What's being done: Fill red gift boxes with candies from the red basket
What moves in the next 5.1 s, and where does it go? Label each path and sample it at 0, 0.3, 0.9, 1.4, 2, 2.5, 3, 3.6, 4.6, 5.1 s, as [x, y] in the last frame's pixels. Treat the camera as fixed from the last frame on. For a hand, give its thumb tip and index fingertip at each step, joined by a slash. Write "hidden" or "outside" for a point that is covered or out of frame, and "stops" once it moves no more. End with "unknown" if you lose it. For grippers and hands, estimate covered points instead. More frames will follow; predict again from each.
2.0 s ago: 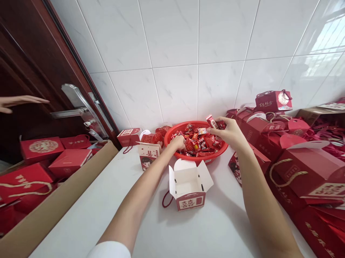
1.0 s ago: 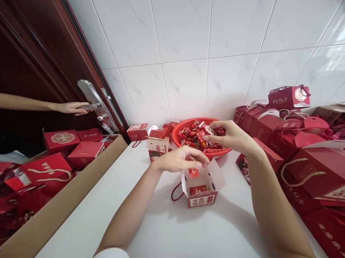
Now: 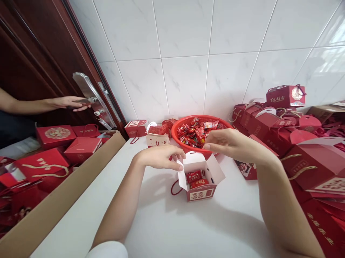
red gift box with double-happiness label: [199, 182] [199, 182] [199, 182] [200, 183] [199, 184] [199, 184] [199, 183] [205, 178] [286, 147] [326, 131]
left hand: [183, 169]/[185, 162] [183, 171]/[186, 162] [191, 165]/[193, 160] [192, 171]/[192, 160] [198, 182]/[193, 170] [197, 183]/[193, 170] [194, 181]/[195, 165] [197, 164]/[196, 155] [186, 157]/[185, 148] [186, 161]/[185, 153]
right hand: [202, 147]/[208, 150] [211, 179]/[214, 171] [204, 185]/[205, 179] [203, 180]/[215, 173] [202, 183]/[203, 165] [203, 198]/[195, 170] [203, 195]/[193, 167] [208, 182]/[202, 157] unknown

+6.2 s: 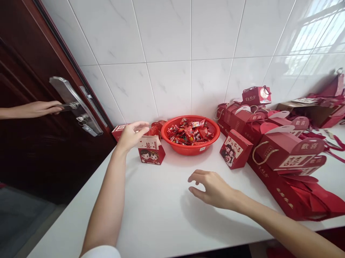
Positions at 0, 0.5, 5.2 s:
left hand: [151, 129]/[150, 126] [145, 130]/[144, 130] unknown
right hand: [192, 190]/[189, 185] [188, 192]/[186, 196] [190, 194]/[187, 199]

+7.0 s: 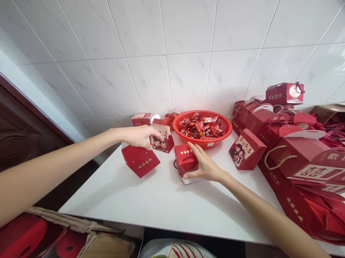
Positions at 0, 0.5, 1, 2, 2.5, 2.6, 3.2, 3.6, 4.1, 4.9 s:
red gift box with round emblem and red cord: [186, 162] [186, 162] [190, 160] [190, 168] [195, 164] stops
dark red gift box with rounded flaps: [141, 159] [144, 151] stops
bunch of red and yellow wrapped candies: hidden hidden hidden hidden hidden hidden hidden [210, 125] [210, 123] [206, 119]
left hand: [151, 149]/[164, 142] [168, 145]/[169, 142] [184, 160]/[191, 152] [172, 168]/[187, 146] [189, 137]/[191, 135] [191, 135]/[193, 133] [195, 142]/[195, 136] [204, 123]/[200, 124] [201, 122]/[201, 120] [201, 118]/[201, 122]
right hand: [183, 178]/[187, 142] [187, 172]/[188, 148] [204, 157]/[198, 144] [199, 172]/[197, 151] [203, 136]/[207, 134] [201, 140]/[204, 139] [202, 134]/[207, 136] [210, 115]/[212, 123] [211, 113]/[212, 122] [204, 120]/[203, 115]

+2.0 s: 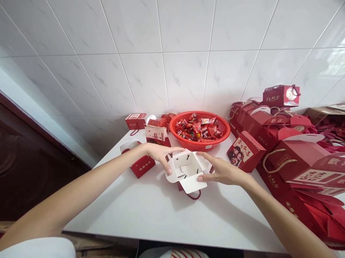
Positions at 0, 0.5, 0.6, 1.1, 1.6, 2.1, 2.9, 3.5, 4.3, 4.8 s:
red gift box with round emblem and red cord: [188, 172] [194, 168] stops
bunch of red and yellow wrapped candies: hidden hidden hidden hidden [209, 127] [208, 125] [204, 120] [201, 122] [209, 121] [210, 121]
left hand: [170, 174]/[185, 149] [187, 140]/[189, 138] [189, 138]/[191, 136] [193, 144]/[192, 137] [202, 125]/[198, 125] [199, 124]/[199, 122] [199, 120]/[199, 123] [199, 128]/[199, 122] [196, 119]/[198, 119] [194, 130]/[195, 127]
right hand: [198, 177]/[196, 154] [201, 138]/[205, 136] [199, 142]/[203, 141] [200, 136]/[205, 138] [208, 116]/[210, 125] [209, 115]/[210, 123] [202, 121]/[202, 116] [197, 128]/[198, 115] [204, 119]/[205, 119] [204, 119]/[206, 120]

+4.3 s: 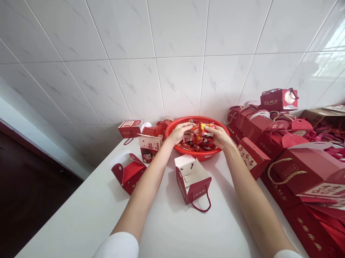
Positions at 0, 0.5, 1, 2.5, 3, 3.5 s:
bunch of red and yellow wrapped candies: [208, 128] [209, 128] [208, 129] hidden [200, 178] [200, 178]
left hand: [194, 127]/[196, 127] [193, 138]/[193, 135] [191, 149]/[191, 146] unknown
right hand: [203, 127]/[203, 127] [202, 127]/[205, 127] [202, 128]/[204, 127] [194, 163]/[189, 159] [207, 141]/[207, 144] [223, 132]/[219, 133]

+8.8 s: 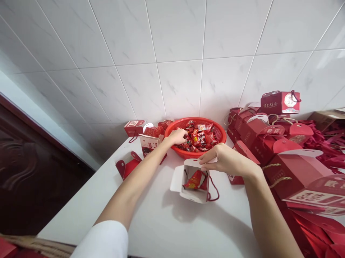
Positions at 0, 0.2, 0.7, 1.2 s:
small dark red wrapped candy: [187, 135] [188, 135] [194, 153] [202, 180]
left hand: [185, 141]/[185, 140] [189, 138]/[186, 139] [196, 163]/[197, 156] [190, 180]/[193, 168]

